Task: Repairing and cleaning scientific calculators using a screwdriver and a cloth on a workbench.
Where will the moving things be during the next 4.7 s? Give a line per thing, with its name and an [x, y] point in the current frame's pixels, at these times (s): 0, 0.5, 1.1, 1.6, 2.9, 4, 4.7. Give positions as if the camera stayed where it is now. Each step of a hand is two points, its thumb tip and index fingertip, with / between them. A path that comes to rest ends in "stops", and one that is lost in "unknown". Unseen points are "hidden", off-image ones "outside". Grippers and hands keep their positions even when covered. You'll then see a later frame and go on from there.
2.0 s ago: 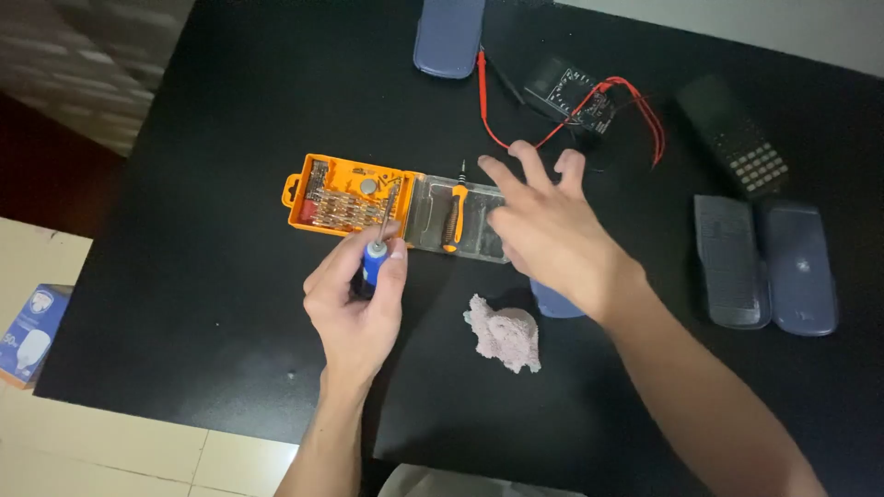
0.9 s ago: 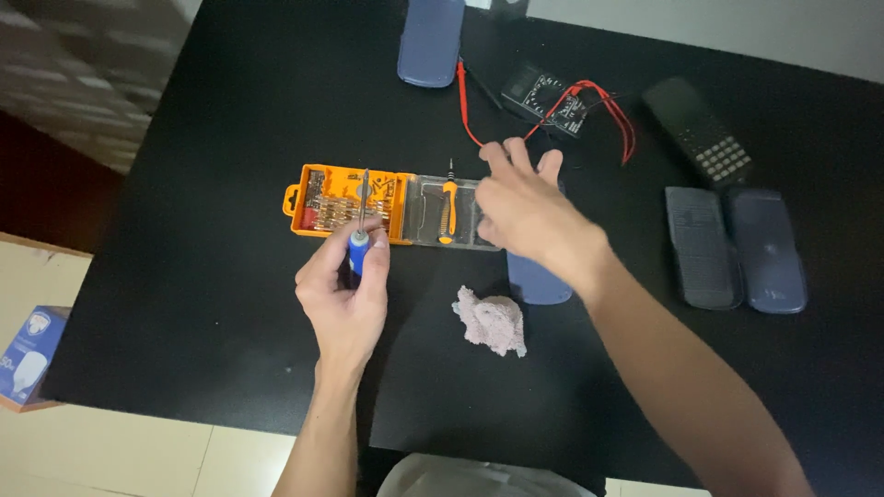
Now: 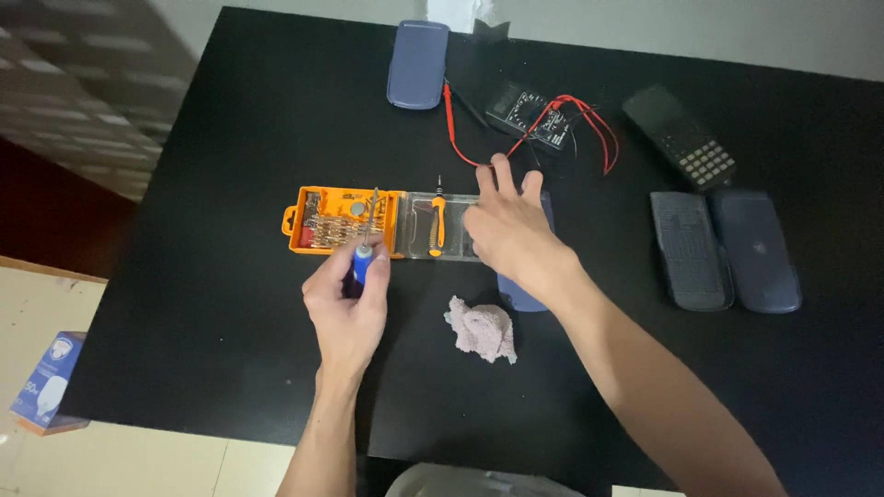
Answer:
blue-handled screwdriver: [365, 248] [385, 247] [502, 189] [392, 203] [425, 217] stops
orange and black screwdriver: [438, 221] [438, 221] [438, 221] [438, 221] [488, 203] [549, 245] [547, 245]
left hand: [382, 251]/[385, 238] [403, 254]/[404, 239] [496, 206]/[490, 188] [396, 213]/[387, 209] [490, 218]/[491, 206] [551, 253]/[558, 237] [547, 252]/[552, 235]
right hand: [494, 239]/[485, 234] [520, 204]/[520, 200] [619, 200]/[614, 191] [625, 201]/[624, 200] [641, 218]/[638, 212] [604, 225]/[604, 226] [605, 221]/[602, 222]

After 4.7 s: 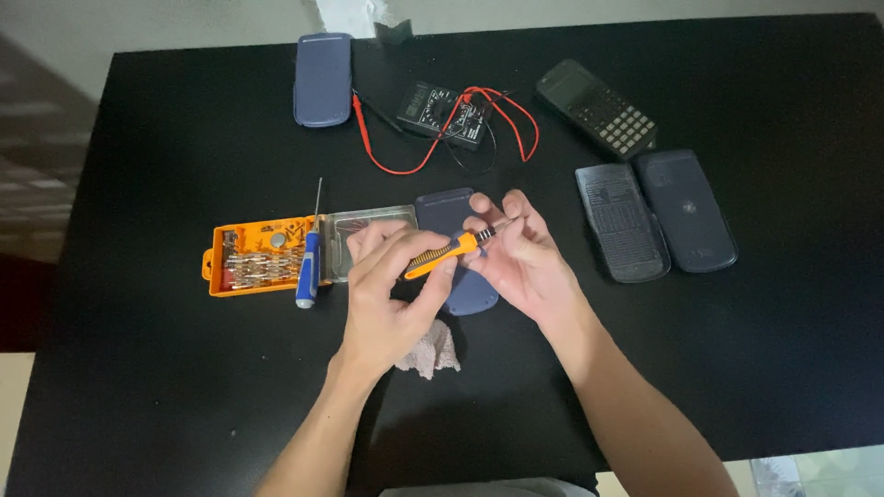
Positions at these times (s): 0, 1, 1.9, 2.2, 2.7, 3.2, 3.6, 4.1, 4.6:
orange and black screwdriver: [453, 250] [453, 250] [453, 249] [452, 249] [452, 249] [452, 249] [432, 243] [440, 192] [477, 188]
left hand: [448, 260]/[448, 242] [452, 259]/[453, 245] [449, 258]/[450, 244] [448, 257]/[449, 244] [449, 259]/[449, 244] [449, 257]/[450, 242] [438, 252]/[432, 236] [477, 197]/[457, 196] [506, 207]/[474, 192]
right hand: [509, 215]/[510, 215] [508, 217]/[510, 214] [509, 219]/[505, 214] [506, 219]/[507, 215] [508, 219]/[506, 216] [513, 216]/[505, 211] [579, 174]/[528, 145] [511, 245]/[498, 186] [498, 208]/[483, 203]

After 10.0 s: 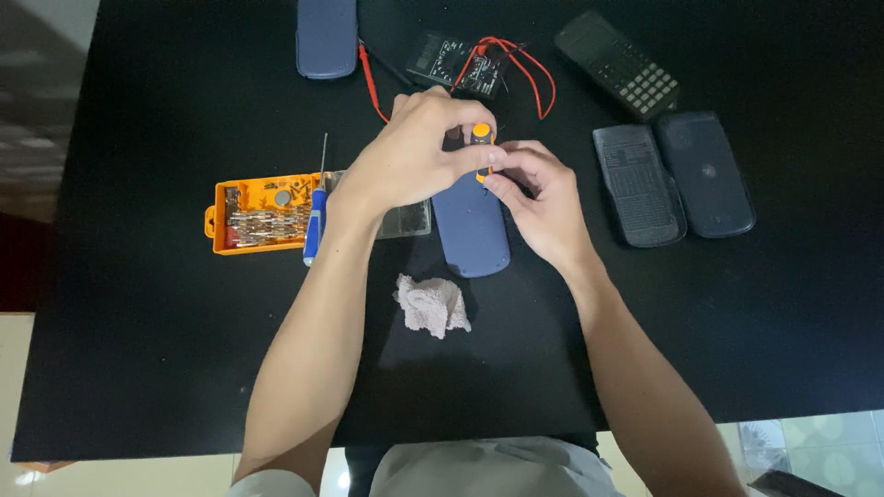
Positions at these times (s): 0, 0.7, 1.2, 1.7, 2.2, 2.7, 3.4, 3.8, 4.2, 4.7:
orange and black screwdriver: [483, 153] [483, 154] [483, 155] [484, 155] [484, 156] [485, 156] [485, 156] [484, 156] [478, 144] [453, 120]
left hand: [503, 152]/[494, 146] [504, 153]/[494, 149] [504, 156]/[492, 149] [505, 157]/[497, 149] [505, 154]/[496, 148] [507, 155]/[496, 148] [505, 157]/[496, 149] [505, 157]/[496, 150] [498, 137]/[485, 142] [458, 95]/[458, 96]

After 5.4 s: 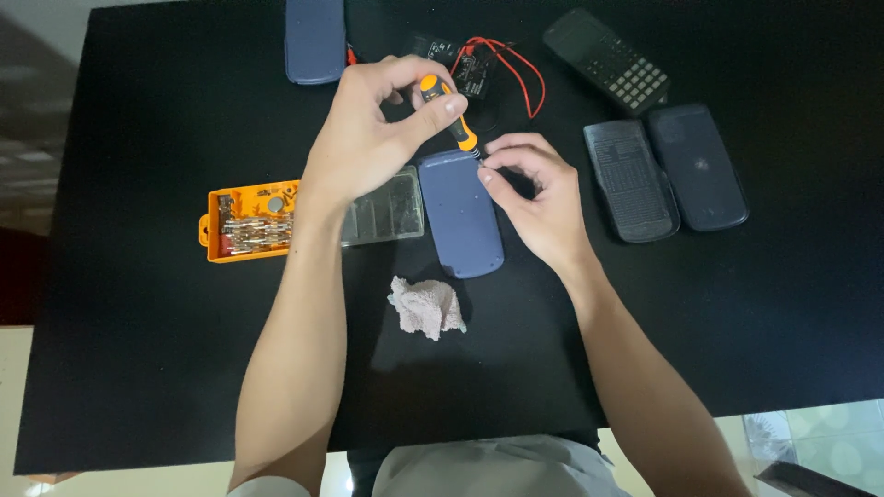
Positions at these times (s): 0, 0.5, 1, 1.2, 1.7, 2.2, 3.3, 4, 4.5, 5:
orange and black screwdriver: [456, 121] [455, 120] [451, 120] [453, 124] [472, 148] [477, 155] stops
left hand: [458, 100]/[458, 96] [457, 103]/[457, 97] [455, 105]/[454, 101] [461, 107]/[456, 103] [493, 135]/[479, 126] [504, 147]/[480, 147] [505, 150]/[487, 143] [504, 152]/[493, 139] [507, 152]/[492, 145] [499, 162]/[481, 158]
right hand: [484, 172]/[482, 167] [483, 174]/[484, 165] [477, 182]/[483, 160] [499, 188]/[484, 150] [505, 162]/[477, 161] [506, 160]/[479, 158] [507, 157]/[480, 155] [501, 166]/[480, 158] [482, 180]/[476, 162] [479, 182]/[474, 165]

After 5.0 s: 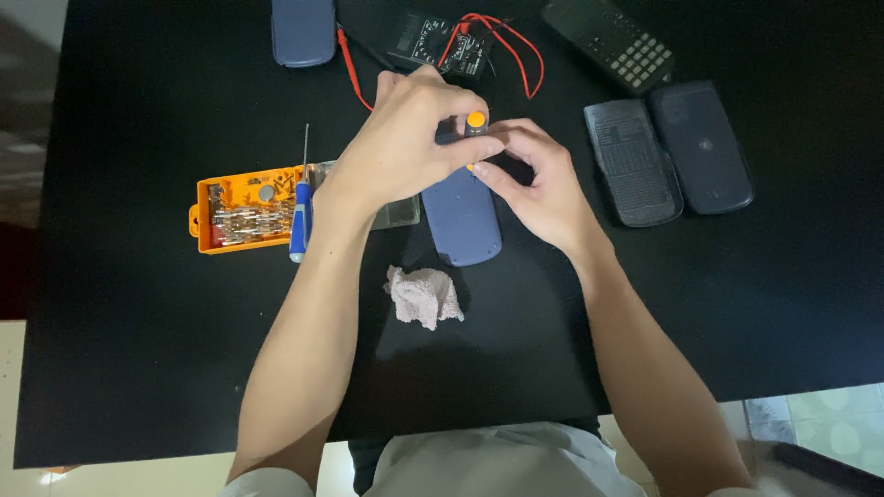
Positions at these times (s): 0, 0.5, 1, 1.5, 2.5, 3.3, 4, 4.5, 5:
left hand: [497, 145]/[478, 142] [500, 134]/[484, 130] [484, 146]/[491, 146] [502, 134]/[471, 131] [497, 140]/[471, 128] [476, 131]/[485, 147] [497, 136]/[496, 142] [494, 132]/[472, 133] [479, 135]/[486, 145]

